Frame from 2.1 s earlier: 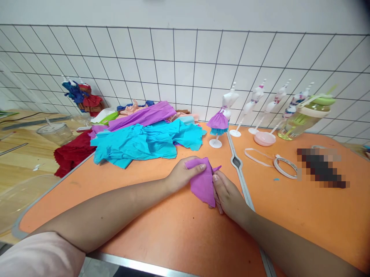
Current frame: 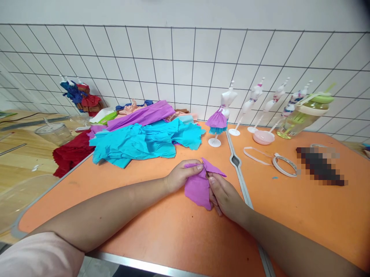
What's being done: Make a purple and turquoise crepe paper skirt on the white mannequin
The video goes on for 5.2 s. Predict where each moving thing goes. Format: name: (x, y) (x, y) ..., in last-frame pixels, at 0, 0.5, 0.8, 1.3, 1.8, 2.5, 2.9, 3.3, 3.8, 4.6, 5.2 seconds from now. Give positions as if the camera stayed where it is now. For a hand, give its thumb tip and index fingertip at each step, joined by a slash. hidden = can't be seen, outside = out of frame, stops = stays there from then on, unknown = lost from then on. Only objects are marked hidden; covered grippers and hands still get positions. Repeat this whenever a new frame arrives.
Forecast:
purple crepe paper sheet: (198, 187) (199, 189) (199, 189) (176, 165) (174, 142) (176, 151) (176, 151) (176, 151) (176, 151) hidden hidden
small purple crepe paper rectangle: hidden hidden hidden (208, 158) (208, 158) (202, 164) (201, 163) (218, 171) (199, 158) (174, 142) (174, 145)
yellow and black thread snips: (209, 179) (209, 178) (210, 178) (218, 171) (215, 173) (223, 171) (267, 150) (261, 154) (233, 170) (234, 169) (222, 179)
white tape roll with trailing strip: (284, 165) (284, 165) (284, 165) (284, 165) (284, 165) (284, 165) (272, 159) (261, 153) (223, 157) (221, 156) (209, 161)
left hand: (205, 167)/(202, 174) (206, 167)/(203, 174) (207, 168)/(205, 175) (182, 152)/(182, 143) (182, 153)/(179, 146) (197, 175)/(201, 172) (188, 170)/(201, 165) (202, 181)/(207, 174) unknown
right hand: (210, 177)/(209, 191) (210, 177)/(207, 187) (209, 176)/(209, 188) (215, 172)/(212, 175) (213, 176)/(211, 177) (218, 170)/(219, 172) (263, 158)/(265, 156) (256, 158)/(260, 158) (233, 168)/(229, 164) (234, 171)/(227, 164) (224, 176)/(213, 170)

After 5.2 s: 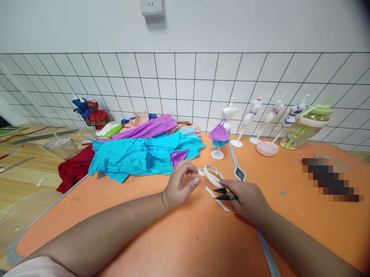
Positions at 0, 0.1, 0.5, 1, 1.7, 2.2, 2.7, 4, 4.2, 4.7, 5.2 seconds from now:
yellow and black thread snips: (228, 195) (232, 193) (235, 187) (229, 188) (231, 198) (224, 204) (240, 185) (224, 184) (222, 185) (218, 189) (242, 180)
white tape roll with trailing strip: (214, 176) (212, 193) (214, 187) (203, 179) (201, 178) (204, 185) (211, 187) (208, 186) (209, 187) (213, 188) (207, 184)
left hand: (199, 177)/(198, 173) (199, 178)/(204, 169) (217, 204)/(219, 208) (213, 189)/(208, 164) (215, 192)/(204, 163) (212, 203)/(215, 175) (216, 195)/(213, 204) (213, 189)/(215, 175) (215, 192)/(217, 175) (217, 199)/(217, 172) (209, 191)/(211, 171)
right hand: (230, 191)/(219, 184) (233, 190)/(220, 184) (232, 185)/(222, 173) (216, 190)/(218, 196) (220, 193)/(213, 185) (223, 199)/(214, 200) (226, 184)/(227, 187) (224, 183)/(228, 195) (223, 184)/(227, 195) (219, 189)/(221, 200) (235, 182)/(238, 183)

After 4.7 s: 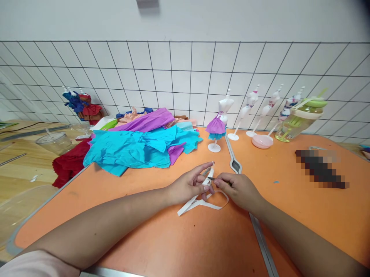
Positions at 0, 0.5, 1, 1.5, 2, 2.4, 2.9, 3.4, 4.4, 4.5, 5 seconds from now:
small purple crepe paper rectangle: (176, 152) (176, 152) (176, 152) (176, 152) (176, 152) (176, 152) (178, 151) (205, 174) (202, 183) (203, 183) (205, 177)
yellow and black thread snips: (214, 180) (237, 171) (239, 184) (238, 175) (232, 176) stops
white tape roll with trailing strip: (208, 178) (203, 175) (198, 164) (198, 163) (204, 179) (222, 174) (282, 145) (267, 167) stops
left hand: (213, 189)/(213, 164) (205, 182)/(207, 163) (202, 170)/(200, 160) (205, 173)/(199, 169) (217, 199)/(207, 186) (210, 186)/(206, 189) (177, 160)/(174, 162) (203, 177)/(201, 180) (192, 170)/(198, 170) (193, 171)/(200, 168) (203, 195)/(202, 196)
right hand: (214, 180)/(217, 191) (231, 174)/(233, 174) (238, 189)/(244, 183) (235, 177)/(243, 177) (210, 201)/(210, 193) (233, 172)/(234, 174) (270, 154)/(273, 159) (233, 173)/(232, 160) (214, 195)/(208, 198) (212, 197)/(209, 198) (213, 192)/(213, 198)

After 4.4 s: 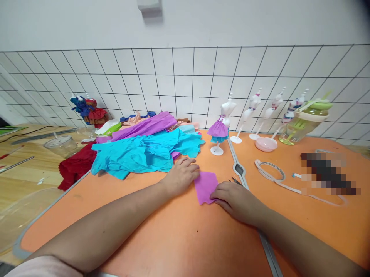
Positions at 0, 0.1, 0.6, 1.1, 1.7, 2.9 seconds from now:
small purple crepe paper rectangle: (206, 187) (206, 187) (208, 181) (210, 181) (211, 184) (214, 190)
left hand: (195, 173)/(201, 174) (196, 175)/(203, 171) (206, 199)/(206, 200) (205, 194)/(207, 196) (205, 191)/(206, 192) (205, 190)/(206, 192)
right hand: (217, 199)/(212, 203) (216, 201)/(212, 203) (217, 196)/(217, 203) (221, 192)/(218, 198) (222, 192)/(220, 198) (221, 190)/(219, 196)

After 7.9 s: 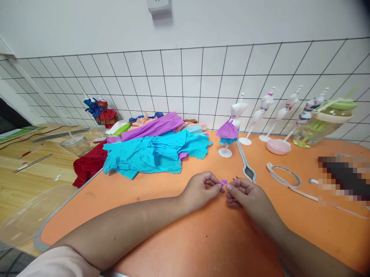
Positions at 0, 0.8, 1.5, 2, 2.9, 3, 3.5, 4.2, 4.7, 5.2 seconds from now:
small purple crepe paper rectangle: (224, 185) (218, 188) (214, 204) (215, 206) (216, 199) (216, 199) (211, 206) (212, 210) (213, 210) (216, 213)
left hand: (223, 186)/(220, 188) (224, 182)/(221, 186) (229, 194)/(225, 203) (225, 194)/(217, 186) (223, 186)/(222, 188) (223, 185)/(223, 188) (225, 195)/(222, 199) (227, 195)/(222, 197) (230, 202)/(213, 201) (228, 203)/(220, 198)
right hand: (225, 184)/(227, 192) (223, 187)/(224, 190) (225, 193)/(220, 192) (223, 194)/(224, 196) (225, 187)/(222, 186) (226, 187)/(222, 185) (223, 195)/(222, 194) (222, 196)/(226, 198) (225, 200)/(225, 202) (224, 193)/(222, 198)

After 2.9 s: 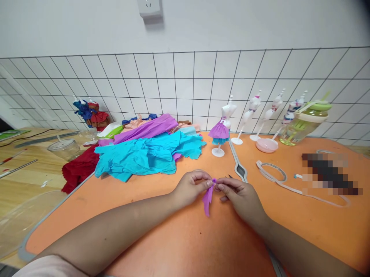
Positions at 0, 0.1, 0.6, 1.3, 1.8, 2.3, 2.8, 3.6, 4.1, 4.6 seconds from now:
small purple crepe paper rectangle: (209, 197) (209, 197) (204, 204) (205, 208) (206, 208) (209, 210) (212, 196) (214, 198) (217, 212) (213, 201)
left hand: (215, 184)/(214, 186) (215, 183)/(215, 186) (217, 193)/(214, 197) (218, 193)/(215, 195) (221, 198)/(206, 199) (220, 200)/(213, 196) (216, 184)/(209, 179) (214, 183)/(214, 186) (219, 191)/(220, 196) (213, 182)/(219, 182)
right hand: (217, 185)/(214, 184) (218, 185)/(215, 183) (215, 193)/(214, 192) (215, 194)/(219, 196) (217, 197)/(217, 199) (217, 190)/(215, 196) (217, 188)/(217, 190) (219, 191)/(218, 192) (215, 191)/(217, 190) (215, 191)/(210, 190)

